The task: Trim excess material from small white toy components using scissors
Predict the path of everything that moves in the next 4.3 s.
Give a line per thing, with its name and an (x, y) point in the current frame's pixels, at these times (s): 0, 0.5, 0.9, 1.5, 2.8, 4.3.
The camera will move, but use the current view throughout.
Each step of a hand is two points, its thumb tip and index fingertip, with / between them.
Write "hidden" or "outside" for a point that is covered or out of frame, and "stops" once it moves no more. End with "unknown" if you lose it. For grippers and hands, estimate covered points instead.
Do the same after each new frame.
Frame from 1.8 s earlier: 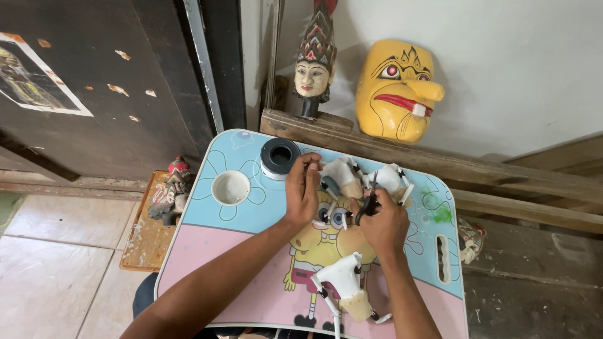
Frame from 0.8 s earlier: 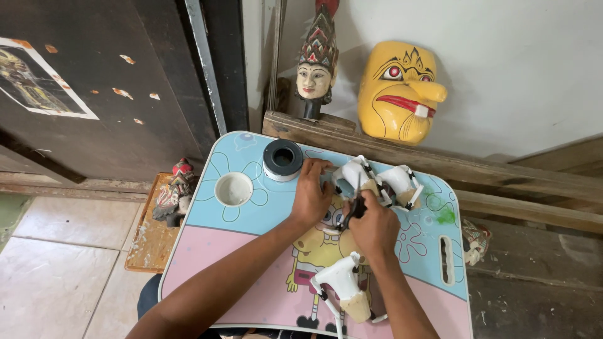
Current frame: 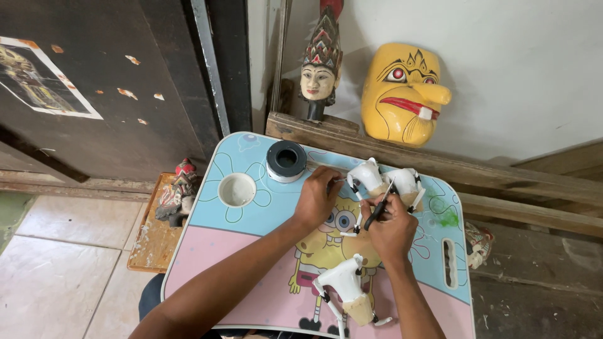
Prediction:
black-handled scissors: (380, 206) (371, 213) (354, 214) (355, 214) (356, 211) (354, 208)
right hand: (363, 204)/(375, 205) (348, 213)/(356, 201) (339, 210)/(337, 213) (340, 214)/(342, 214) (336, 213)/(336, 205) (337, 214)/(336, 201)

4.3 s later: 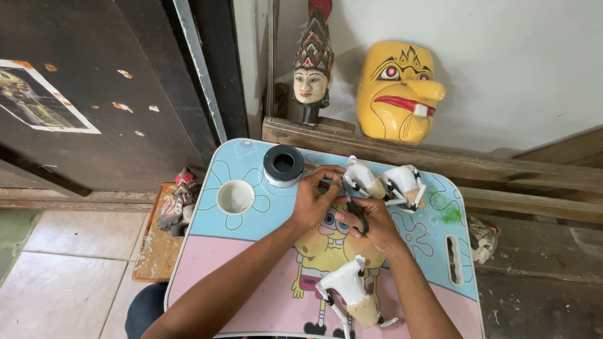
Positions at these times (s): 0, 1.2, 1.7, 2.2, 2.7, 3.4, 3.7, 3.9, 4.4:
black-handled scissors: (353, 209) (351, 209) (359, 206) (380, 200) (376, 201) (384, 204) (382, 205) (385, 206) (387, 210)
white puppet torso with jointed arms: (364, 178) (366, 179) (362, 182) (360, 182) (360, 182) (351, 189) (352, 195) (355, 198) (359, 196)
left hand: (340, 183)/(343, 185) (341, 182)/(343, 185) (335, 180)/(337, 183) (332, 171)/(338, 169) (338, 175)/(339, 170) (348, 188)/(353, 170) (349, 194)/(361, 177) (352, 197)/(365, 180) (358, 200)/(350, 193)
right hand: (336, 216)/(335, 202) (335, 216)/(335, 203) (337, 210)/(346, 192) (362, 193)/(382, 181) (356, 200)/(374, 183) (365, 197)/(383, 186) (361, 197)/(376, 190) (365, 196)/(378, 192) (371, 196)/(379, 197)

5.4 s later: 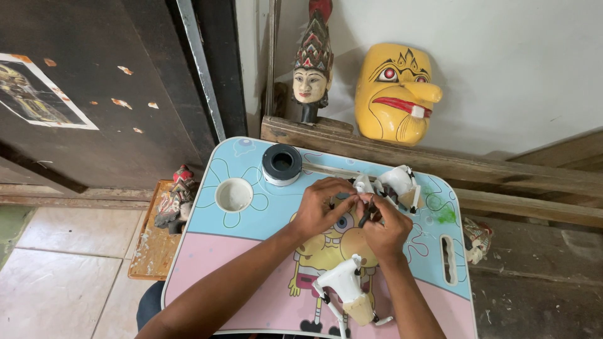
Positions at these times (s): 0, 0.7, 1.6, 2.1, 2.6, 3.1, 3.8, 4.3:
black-handled scissors: (368, 210) (367, 209) (352, 222) (350, 221) (353, 222) (354, 220) (357, 220) (359, 218)
left hand: (358, 197)/(358, 194) (349, 191)/(351, 191) (347, 189)/(349, 186) (346, 186)/(347, 184) (345, 185)/(347, 185) stops
right hand: (360, 199)/(363, 195) (357, 200)/(362, 191) (336, 230)/(342, 222) (333, 228)/(338, 222) (338, 234)/(339, 225) (337, 226)/(341, 214) stops

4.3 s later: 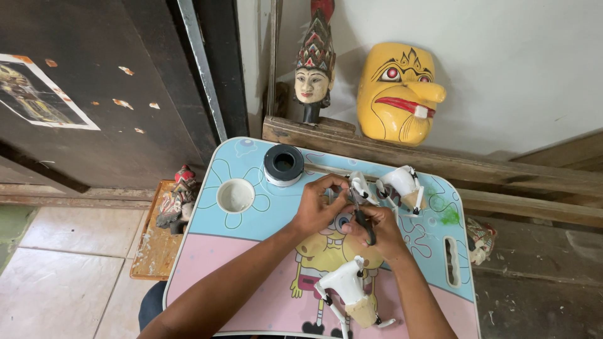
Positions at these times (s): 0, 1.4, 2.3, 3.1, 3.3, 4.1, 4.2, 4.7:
black-handled scissors: (362, 218) (364, 220) (364, 219) (364, 218) (365, 219) (370, 215) (368, 214) (387, 205)
white puppet torso with jointed arms: (359, 186) (358, 187) (358, 187) (357, 187) (358, 187) (357, 187) (358, 186) (374, 180)
left hand: (347, 190)/(347, 189) (348, 191)/(348, 189) (347, 193)/(347, 192) (350, 194)/(348, 194) (349, 194)/(349, 193) (339, 182)/(343, 187) (335, 176)/(345, 185) (340, 176)/(347, 176)
right hand: (342, 229)/(343, 216) (348, 231)/(344, 218) (347, 227)/(346, 219) (354, 230)/(349, 223) (353, 229)/(354, 227) (346, 219)/(354, 197) (345, 214)/(354, 194) (367, 202)/(380, 192)

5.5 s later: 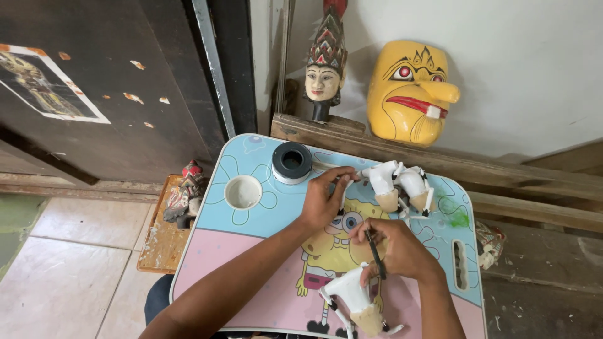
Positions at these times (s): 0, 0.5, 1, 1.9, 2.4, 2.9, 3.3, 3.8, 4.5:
black-handled scissors: (374, 250) (385, 247) (374, 256) (393, 209) (390, 210) (390, 211) (392, 211) (396, 211) (399, 207)
white puppet torso with jointed arms: (357, 298) (355, 306) (354, 308) (355, 219) stops
left hand: (348, 177)/(354, 170) (345, 176)/(355, 169) (346, 177)/(355, 170) (337, 172)/(346, 161) (353, 185)/(355, 180) (366, 198)/(367, 192) (368, 200)/(370, 186) (370, 202)/(373, 191) (370, 203)/(373, 196)
right hand: (355, 285)/(367, 243) (367, 284)/(371, 253) (358, 289)/(365, 264) (372, 200)/(386, 201) (377, 205)/(385, 205) (369, 208)/(380, 205) (369, 210)/(384, 206) (370, 208)/(383, 203) (374, 204)/(387, 202)

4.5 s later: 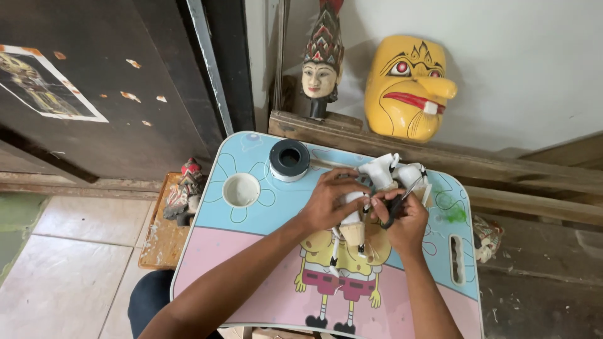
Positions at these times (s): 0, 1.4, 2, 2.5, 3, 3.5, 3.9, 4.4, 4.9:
black-handled scissors: (397, 203) (402, 201) (403, 200) (407, 202) (409, 203) (403, 204) (384, 210) (382, 218) (400, 209)
white puppet torso with jointed arms: (352, 215) (352, 219) (355, 224) (353, 224) (357, 220) (363, 216) (361, 217) (350, 237) (350, 237)
left hand: (368, 199)/(370, 192) (370, 202)/(373, 203) (368, 207)/(368, 207) (369, 203)/(370, 200) (367, 199)/(369, 193) (329, 171)/(338, 164) (337, 177)/(343, 168) (349, 181)/(351, 173) (356, 188)/(360, 179)
right hand: (372, 200)/(385, 198) (378, 201)/(390, 200) (380, 201)/(393, 199) (382, 200)/(397, 201) (387, 196)/(400, 200) (388, 197)/(396, 198) (364, 209)/(377, 199) (359, 219)/(372, 209) (388, 196)/(394, 195)

